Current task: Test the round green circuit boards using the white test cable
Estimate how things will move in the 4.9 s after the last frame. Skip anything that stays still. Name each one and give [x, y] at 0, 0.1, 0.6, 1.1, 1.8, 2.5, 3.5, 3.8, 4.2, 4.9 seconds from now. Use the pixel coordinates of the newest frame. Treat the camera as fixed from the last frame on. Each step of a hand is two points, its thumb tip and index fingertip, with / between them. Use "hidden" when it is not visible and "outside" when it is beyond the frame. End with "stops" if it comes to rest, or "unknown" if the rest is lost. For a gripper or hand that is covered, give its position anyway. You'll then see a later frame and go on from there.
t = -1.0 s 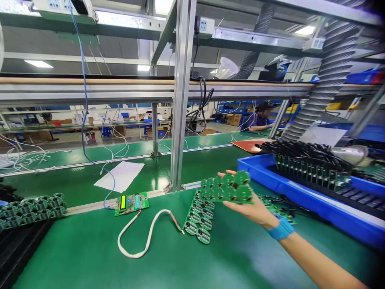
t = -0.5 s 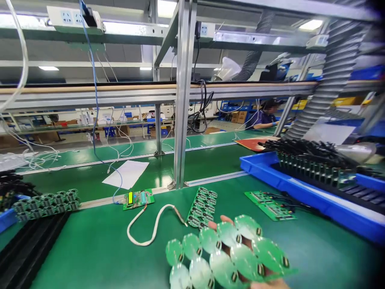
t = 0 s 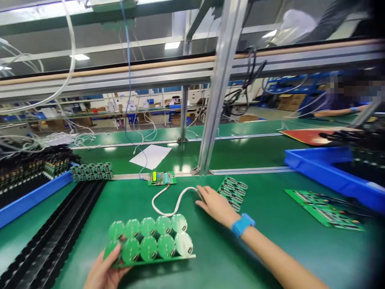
panel of round green circuit boards: [150, 239] [151, 238] [168, 259] [177, 249] [177, 227] stops
white test cable: [176, 210] [175, 212] [169, 195] [164, 199] [165, 196] [161, 200] stops
left hand: [125, 246]/[125, 234] [126, 242]/[127, 232] [146, 214]/[148, 216] [178, 260]/[182, 226] [181, 245]/[183, 217] [179, 240]/[183, 217] [179, 247]/[180, 216] stops
right hand: [198, 204]/[192, 194] [191, 197]/[190, 192] [192, 188]/[192, 185] [179, 191]/[182, 188] [180, 189]/[182, 188] [180, 192]/[179, 191] stops

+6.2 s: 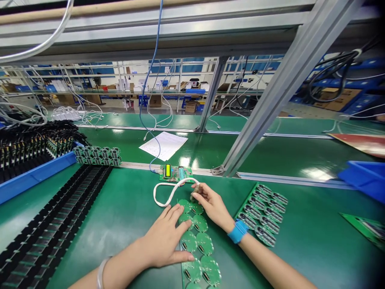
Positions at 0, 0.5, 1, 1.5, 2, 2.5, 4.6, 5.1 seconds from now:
white test cable: [170, 198] [167, 196] [164, 196] [163, 196] [162, 196] [163, 196] [164, 183] [174, 179]
right hand: [194, 192]/[192, 189] [189, 191]/[189, 189] [188, 193]/[187, 191] [187, 194]/[186, 191] [187, 194]/[185, 191] [187, 194]/[184, 191] [182, 190]/[183, 187] [179, 190]/[181, 184]

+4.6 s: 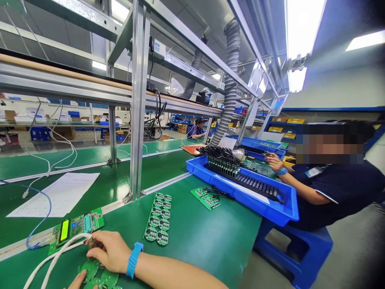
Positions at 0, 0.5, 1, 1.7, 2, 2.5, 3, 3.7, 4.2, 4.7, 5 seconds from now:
white test cable: [51, 265] [73, 245] outside outside outside outside outside outside outside outside outside
right hand: [84, 256]/[87, 249] [82, 257]/[86, 245] [87, 255]/[84, 253] [90, 257]/[87, 256] [89, 258]/[87, 256] [106, 257]/[108, 251] [107, 260]/[108, 256] [104, 264]/[102, 261] stops

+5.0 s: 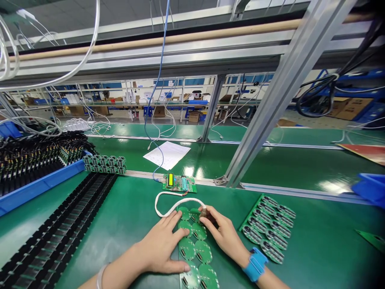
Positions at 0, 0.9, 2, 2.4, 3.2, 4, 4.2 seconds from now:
white test cable: [165, 215] [166, 215] [161, 208] [161, 209] [157, 207] stops
left hand: [191, 277]/[190, 232] [191, 277]/[190, 232] [193, 274]/[191, 231] [193, 274]/[191, 231] [193, 273]/[187, 219] [190, 270]/[186, 220] [183, 255]/[185, 219]
right hand: [201, 216]/[198, 212] [201, 216]/[198, 213] [190, 212]/[189, 210] [190, 212]/[189, 210] [188, 214]/[186, 211] stops

